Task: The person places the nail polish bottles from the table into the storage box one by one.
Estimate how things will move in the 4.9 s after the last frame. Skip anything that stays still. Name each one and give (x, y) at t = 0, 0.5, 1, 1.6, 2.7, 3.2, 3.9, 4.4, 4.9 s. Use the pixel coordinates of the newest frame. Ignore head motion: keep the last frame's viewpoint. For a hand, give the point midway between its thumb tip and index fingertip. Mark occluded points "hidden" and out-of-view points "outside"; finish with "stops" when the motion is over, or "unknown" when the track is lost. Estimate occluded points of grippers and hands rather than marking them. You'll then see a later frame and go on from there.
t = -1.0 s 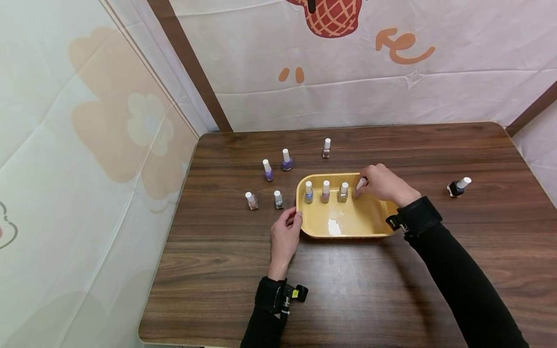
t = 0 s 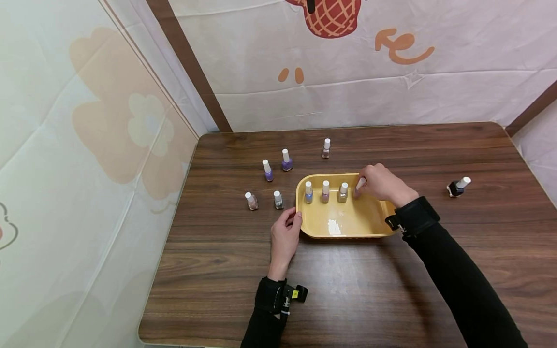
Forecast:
right hand: (344, 191) (345, 192) (346, 193) (346, 193) (359, 178) (386, 163) (431, 159) (447, 168) (450, 175)

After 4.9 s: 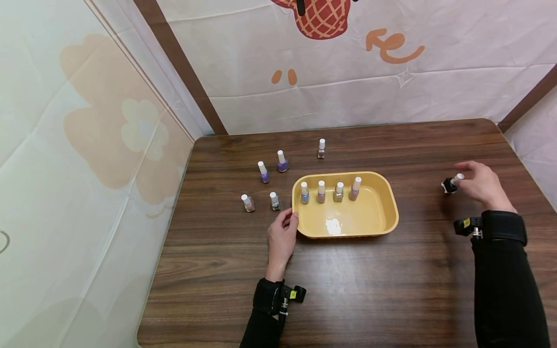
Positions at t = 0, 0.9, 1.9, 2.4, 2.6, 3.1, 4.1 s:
black nail polish bottle: (451, 185) (452, 183) (452, 183) (449, 182) (448, 182) (443, 180) (428, 175)
right hand: (443, 172) (441, 179) (441, 179) (439, 179) (438, 178) (434, 176) (417, 171)

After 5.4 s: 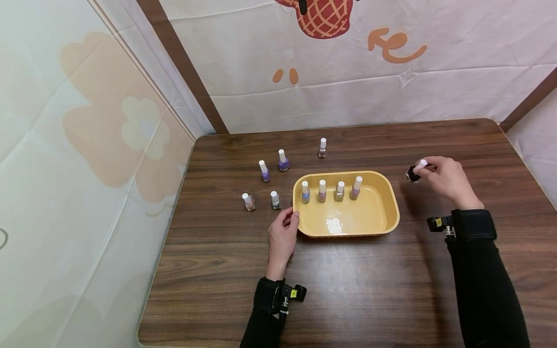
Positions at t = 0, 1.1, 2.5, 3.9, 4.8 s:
black nail polish bottle: (416, 171) (409, 167) (389, 170) (378, 181) (373, 186)
right hand: (404, 167) (397, 165) (377, 169) (366, 179) (362, 184)

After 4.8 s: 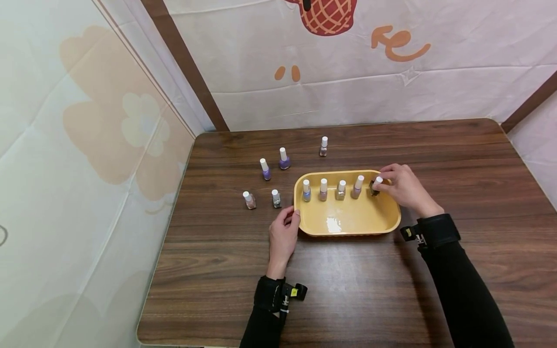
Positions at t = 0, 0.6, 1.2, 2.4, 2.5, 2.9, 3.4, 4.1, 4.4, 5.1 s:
right hand: (364, 183) (363, 186) (361, 187) (361, 186) (360, 186) (360, 186) (363, 179) (377, 175) (372, 177) (372, 182)

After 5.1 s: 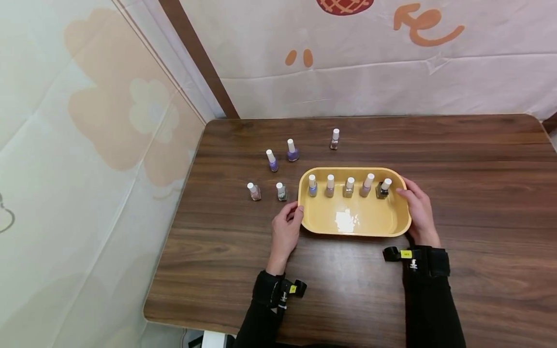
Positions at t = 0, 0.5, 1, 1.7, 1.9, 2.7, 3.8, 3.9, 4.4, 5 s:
left hand: (290, 203) (286, 201) (268, 191) (271, 186) stops

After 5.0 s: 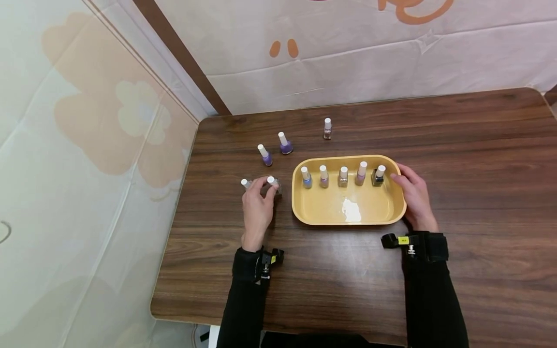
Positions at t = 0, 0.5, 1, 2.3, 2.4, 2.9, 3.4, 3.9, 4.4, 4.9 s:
silver glitter nail polish bottle: (274, 184) (282, 184) (293, 186) (301, 196) (302, 197) (303, 199) stops
left hand: (264, 182) (272, 181) (282, 183) (290, 194) (290, 194) (292, 197) stops

